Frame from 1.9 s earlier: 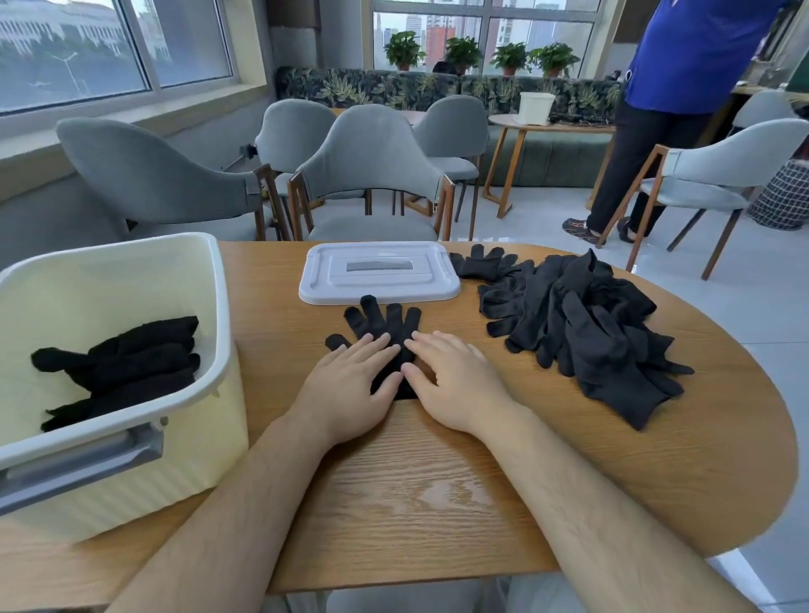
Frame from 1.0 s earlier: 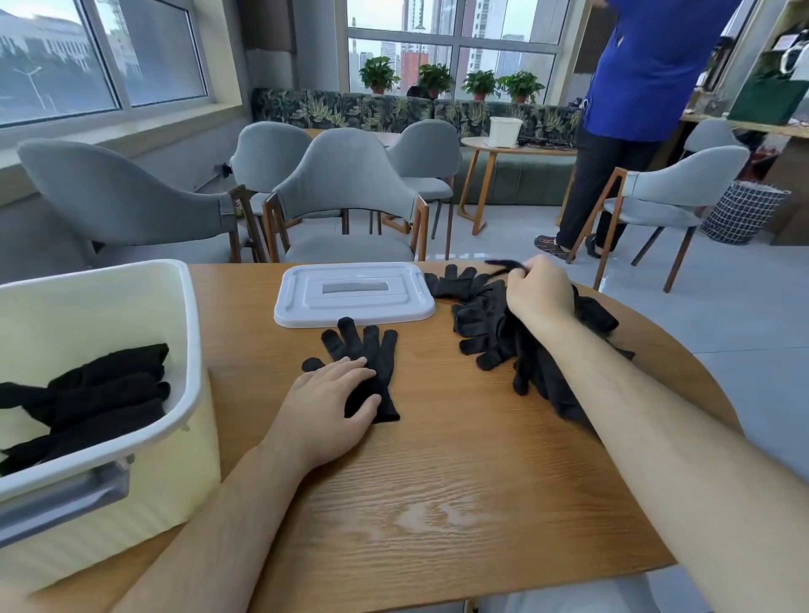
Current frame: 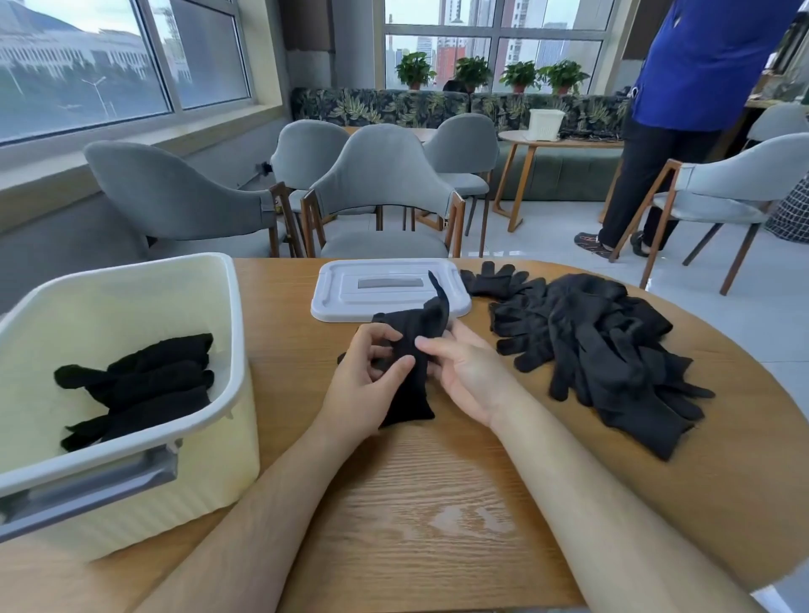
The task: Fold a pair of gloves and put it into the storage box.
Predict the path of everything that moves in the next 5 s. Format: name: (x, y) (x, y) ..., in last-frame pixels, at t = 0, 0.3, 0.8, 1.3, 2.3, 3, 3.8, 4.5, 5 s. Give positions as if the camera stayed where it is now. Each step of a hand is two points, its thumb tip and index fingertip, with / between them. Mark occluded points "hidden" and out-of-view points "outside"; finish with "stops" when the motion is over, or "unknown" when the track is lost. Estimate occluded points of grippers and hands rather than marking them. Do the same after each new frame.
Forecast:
black knit glove: (411, 335) (400, 346) (405, 368) (401, 365) (390, 382) (394, 376) stops
left hand: (409, 358)/(400, 339) (378, 351)/(360, 328) (362, 358)/(364, 357) (413, 413)/(402, 408) (400, 409)/(396, 422) (402, 404)/(398, 383) (405, 410)/(397, 382) (407, 409)/(398, 382) (407, 411)/(388, 401)
right hand: (420, 342)/(413, 313) (403, 358)/(409, 320) (418, 372)/(426, 319) (419, 363)/(422, 315) (361, 364)/(376, 364) (380, 346)/(393, 335) (386, 342)/(390, 338) (387, 339)/(396, 338) (384, 347)/(399, 336)

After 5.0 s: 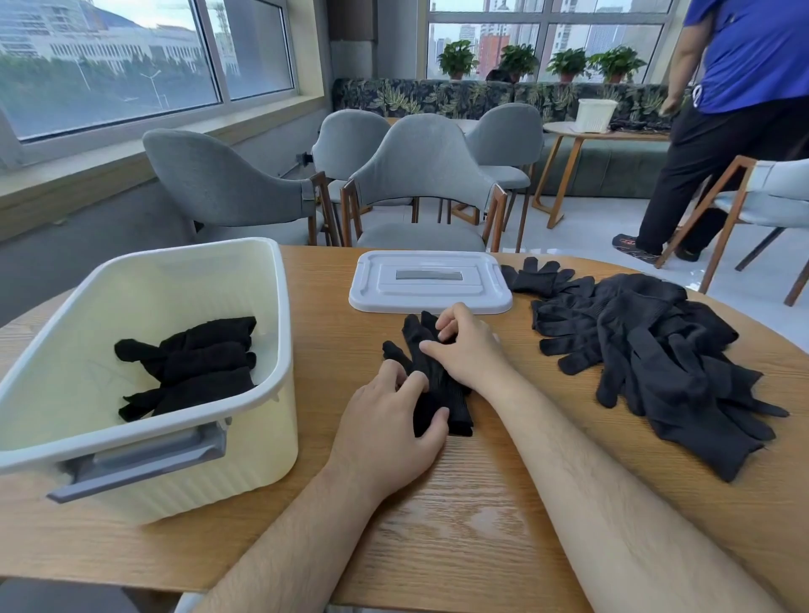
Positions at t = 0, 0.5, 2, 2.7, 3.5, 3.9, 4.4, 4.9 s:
left hand: (446, 406)/(426, 395) (446, 412)/(419, 406) (469, 430)/(462, 410) (460, 414)/(456, 413) (455, 421)/(455, 421) (456, 423)/(455, 421) stops
right hand: (422, 340)/(438, 329) (452, 306)/(446, 303) (462, 332)/(474, 336) (462, 323)/(471, 325) (410, 329)/(415, 333) (400, 320)/(406, 304) (417, 301)/(445, 305) (416, 335)/(420, 341)

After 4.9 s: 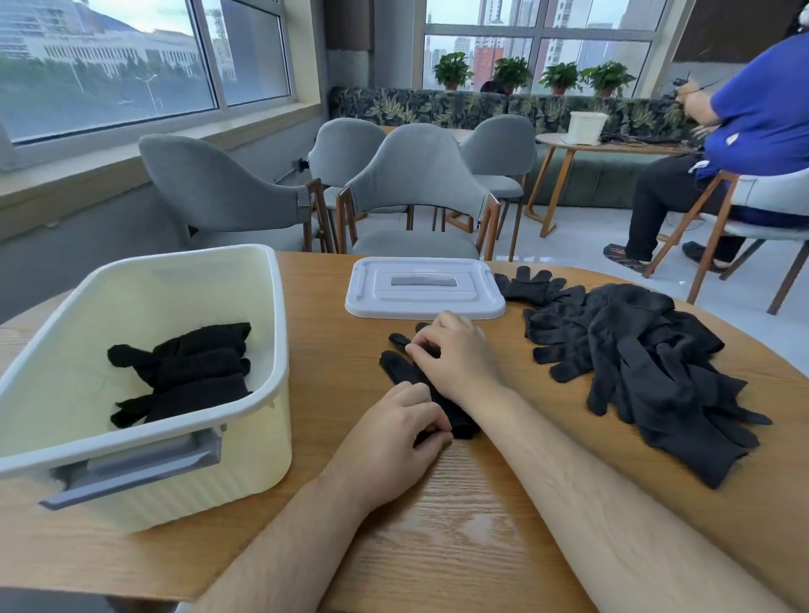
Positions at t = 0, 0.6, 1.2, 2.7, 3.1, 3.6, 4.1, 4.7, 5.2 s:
black knit glove: (432, 392) (432, 392) (447, 383) (435, 382) (440, 378) (441, 379) (438, 391) (462, 382) (474, 340)
black knit glove: (423, 379) (437, 375) (443, 372) (433, 377) (437, 374) (438, 375) (435, 386) (456, 377) (466, 334)
left hand: (454, 434)/(451, 433) (437, 410)/(439, 388) (435, 394)/(437, 385) (426, 373)/(423, 364) (425, 399)/(421, 360) (421, 389)/(431, 369) (421, 365)/(416, 370) (438, 390)/(438, 372) (457, 369)/(452, 329)
right hand: (410, 342)/(414, 349) (455, 354)/(444, 351) (449, 418)/(446, 392) (454, 370)/(443, 368) (451, 393)/(449, 361) (460, 386)/(447, 366) (455, 368)/(450, 375) (490, 355)/(486, 407) (481, 332)/(469, 335)

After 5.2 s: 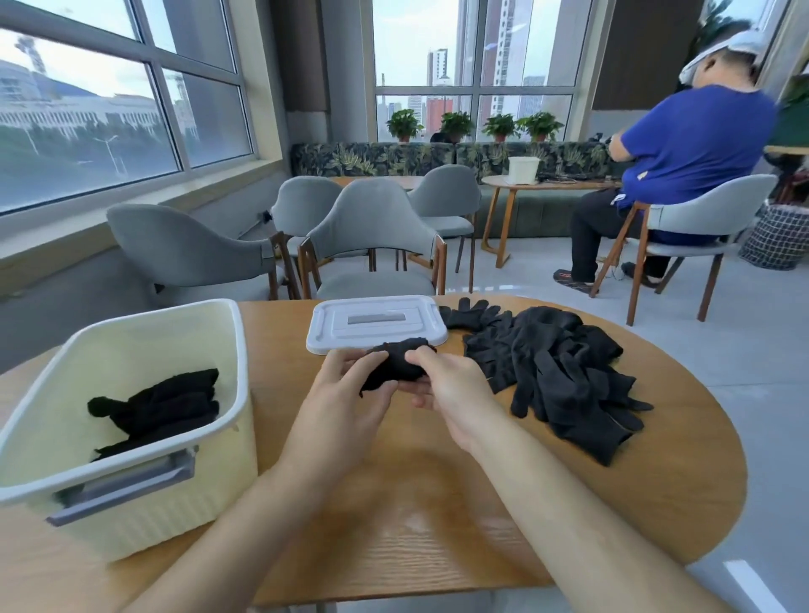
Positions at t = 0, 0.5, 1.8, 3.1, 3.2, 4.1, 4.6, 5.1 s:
black knit glove: (397, 361) (230, 288) (177, 450) hidden hidden hidden hidden hidden
black knit glove: (397, 359) (230, 285) (176, 447) hidden hidden hidden hidden hidden
black knit glove: hidden hidden hidden hidden hidden (520, 327) (424, 307) (385, 364)
left hand: (390, 387)/(385, 355) (188, 257)/(220, 284) (160, 452)/(158, 449) (416, 312)/(420, 335) (421, 353)/(417, 376) (422, 391)/(407, 411) (407, 360)/(423, 377) (390, 390)/(386, 365)
right hand: (409, 356)/(401, 360) (263, 280)/(255, 288) (196, 453)/(217, 442) (432, 302)/(444, 333) (448, 347)/(462, 378) (528, 333)/(539, 338) (465, 305)/(480, 278) (401, 401)/(402, 407)

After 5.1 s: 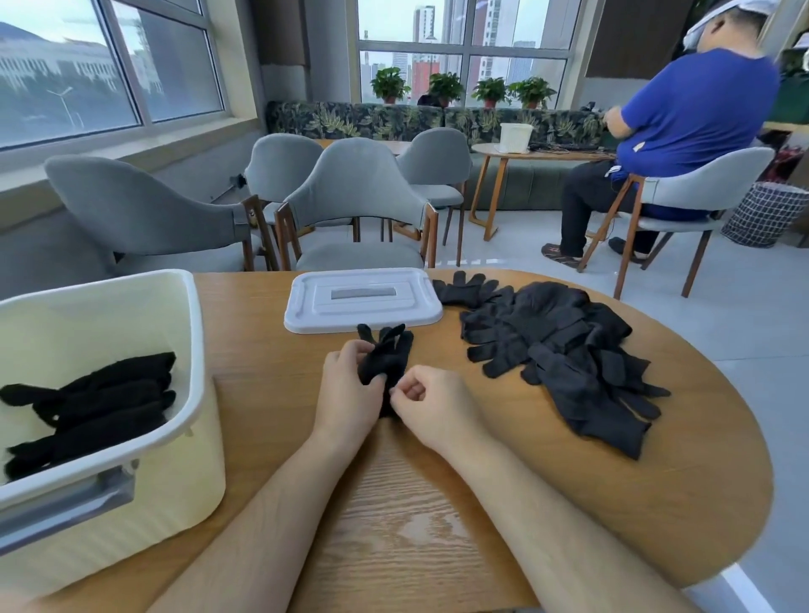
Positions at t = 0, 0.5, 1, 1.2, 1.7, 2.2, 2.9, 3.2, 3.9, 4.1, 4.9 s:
black knit glove: (386, 360) (372, 373) (377, 374) (378, 394) stops
black knit glove: hidden hidden hidden hidden (493, 327) (389, 325) (368, 351) (382, 363) (381, 367) (378, 366) (373, 373)
left hand: (380, 375)/(376, 347) (386, 384)/(398, 382) (377, 397)/(381, 366) (380, 396)/(383, 366) (386, 391)/(391, 367) (403, 371)/(380, 321) (360, 349)/(368, 341) (363, 376)/(346, 344) (378, 397)/(359, 379) (388, 416)/(383, 405) (388, 412)/(385, 407)
right hand: (394, 388)/(395, 395) (389, 406)/(402, 413) (392, 398)/(405, 410) (403, 380)/(405, 394) (488, 332)/(484, 336) (433, 278)/(420, 282) (382, 354)/(380, 355) (389, 383)/(393, 360) (377, 391)/(405, 362) (393, 347)/(405, 334) (343, 357)/(355, 362)

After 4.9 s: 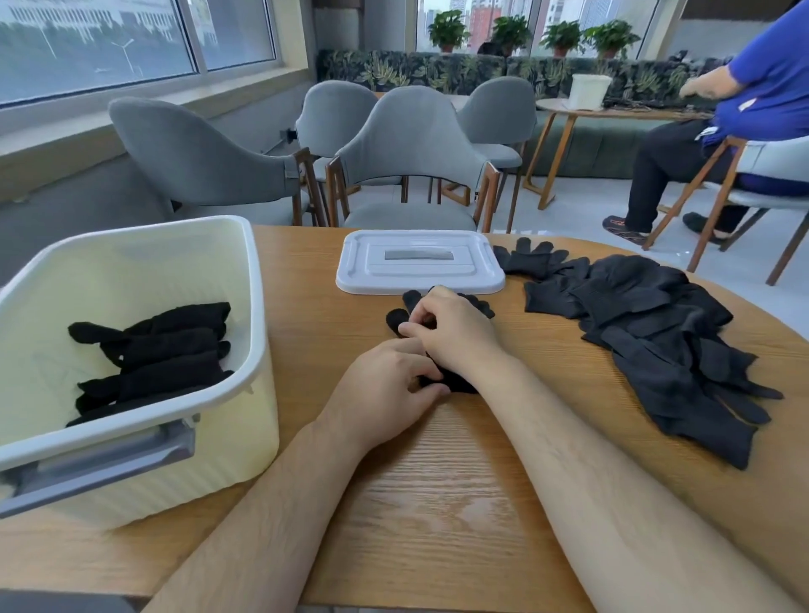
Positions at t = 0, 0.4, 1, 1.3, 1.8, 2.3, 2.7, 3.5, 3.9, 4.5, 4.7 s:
black knit glove: (445, 373) (445, 373) (445, 373) (445, 373) (445, 373) (445, 373) (445, 373) (440, 352) (438, 344) (437, 343) (432, 347)
black knit glove: (432, 341) (434, 341) (444, 335) (444, 339) (445, 345) (446, 346) (443, 346) (423, 333) stops
left hand: (448, 385)/(444, 379) (452, 388)/(446, 381) (444, 375)/(440, 373) (453, 396)/(444, 392) (457, 393)/(452, 382) (455, 392)/(458, 371) (455, 392)/(460, 372) (444, 385)/(433, 359) (428, 370)/(415, 344) (416, 358)/(416, 349) (427, 370)/(423, 355)
right hand: (400, 321)/(412, 328) (420, 309)/(428, 314) (473, 289)/(465, 288) (445, 300)/(451, 299) (459, 307)/(466, 310) (482, 278)/(493, 300) (470, 299)/(480, 304) (435, 325)/(426, 303) (438, 370)/(426, 347) (435, 377)/(429, 353) (439, 359)/(438, 358)

